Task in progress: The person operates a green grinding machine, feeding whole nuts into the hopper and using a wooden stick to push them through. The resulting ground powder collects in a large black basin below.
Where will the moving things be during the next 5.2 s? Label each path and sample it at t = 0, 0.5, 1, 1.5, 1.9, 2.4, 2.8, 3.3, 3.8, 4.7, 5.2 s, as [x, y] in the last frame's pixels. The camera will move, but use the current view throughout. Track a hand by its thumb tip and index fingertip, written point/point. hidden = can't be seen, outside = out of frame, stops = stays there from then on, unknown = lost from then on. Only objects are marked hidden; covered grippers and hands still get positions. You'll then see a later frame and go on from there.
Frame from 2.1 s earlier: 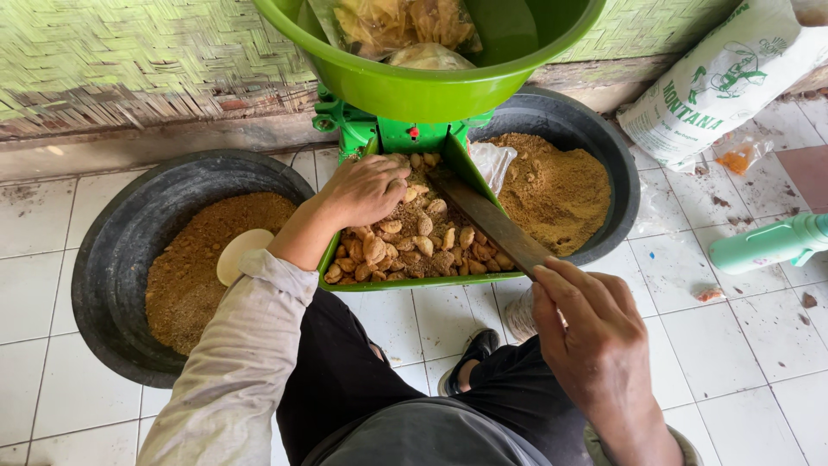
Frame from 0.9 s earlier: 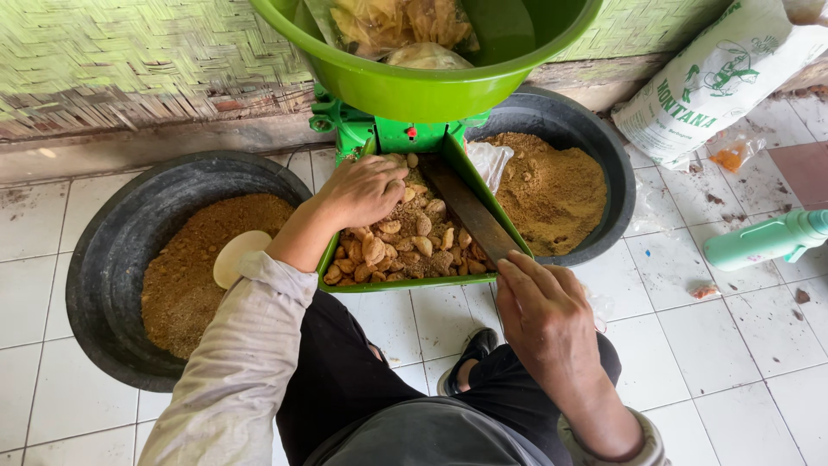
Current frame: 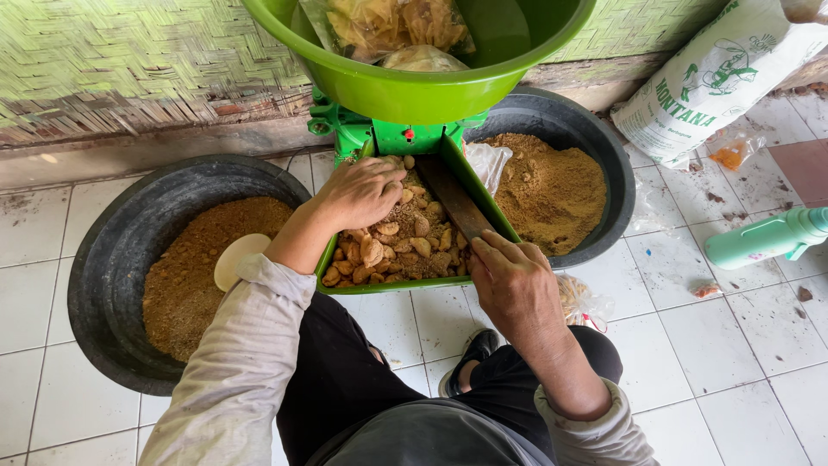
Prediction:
flat wooden stick: [455, 203] [457, 206] [475, 212] [506, 230] [476, 215] [454, 202] [457, 203] [453, 198] [451, 198] [526, 240] [513, 234]
right hand: [475, 261]/[476, 240] [479, 259]/[478, 238] [511, 273]/[512, 255] [547, 282]/[549, 262] [507, 276]/[507, 259] [476, 255]/[475, 237] [475, 260]/[476, 241] [471, 252]/[471, 235] [469, 246]/[468, 230] [595, 301]/[600, 273] [578, 285]/[586, 267]

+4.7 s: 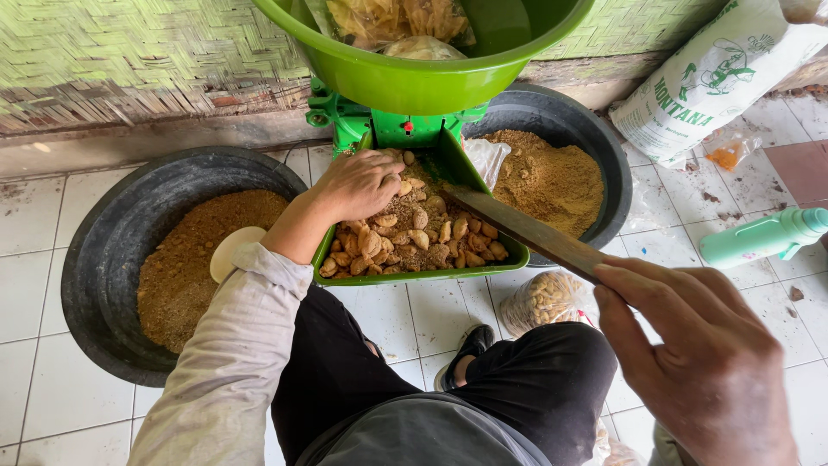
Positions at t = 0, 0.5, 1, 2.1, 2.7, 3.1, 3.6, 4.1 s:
flat wooden stick: [533, 236] [520, 229] [606, 201] [527, 254] [532, 251] [554, 236] [595, 268] [452, 208]
left hand: [395, 181]/[396, 168] [396, 176]/[397, 165] [385, 191]/[377, 159] [375, 205]/[346, 174] [382, 203]/[349, 174] [385, 210]/[352, 179] [396, 218]/[363, 185] [393, 222]/[360, 189]
right hand: [601, 297]/[608, 269] [584, 281]/[593, 264] [690, 273]/[684, 270] [550, 266]/[547, 262] [548, 263]/[548, 258] [593, 265]/[592, 258] [715, 326]/[718, 323] [501, 279]/[491, 258]

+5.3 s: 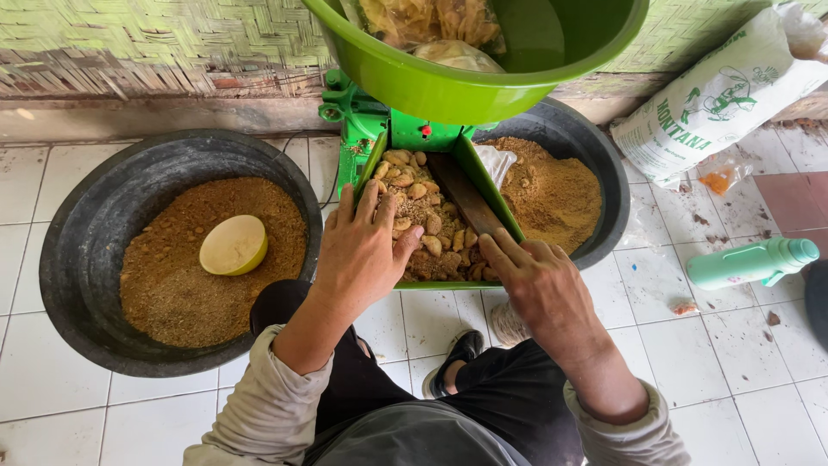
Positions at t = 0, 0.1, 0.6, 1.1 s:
flat wooden stick: [466, 201] [465, 198] [484, 218] [500, 224]
right hand: [516, 266]/[488, 232] [512, 262]/[484, 229] [534, 302]/[520, 270] [565, 301]/[554, 272]

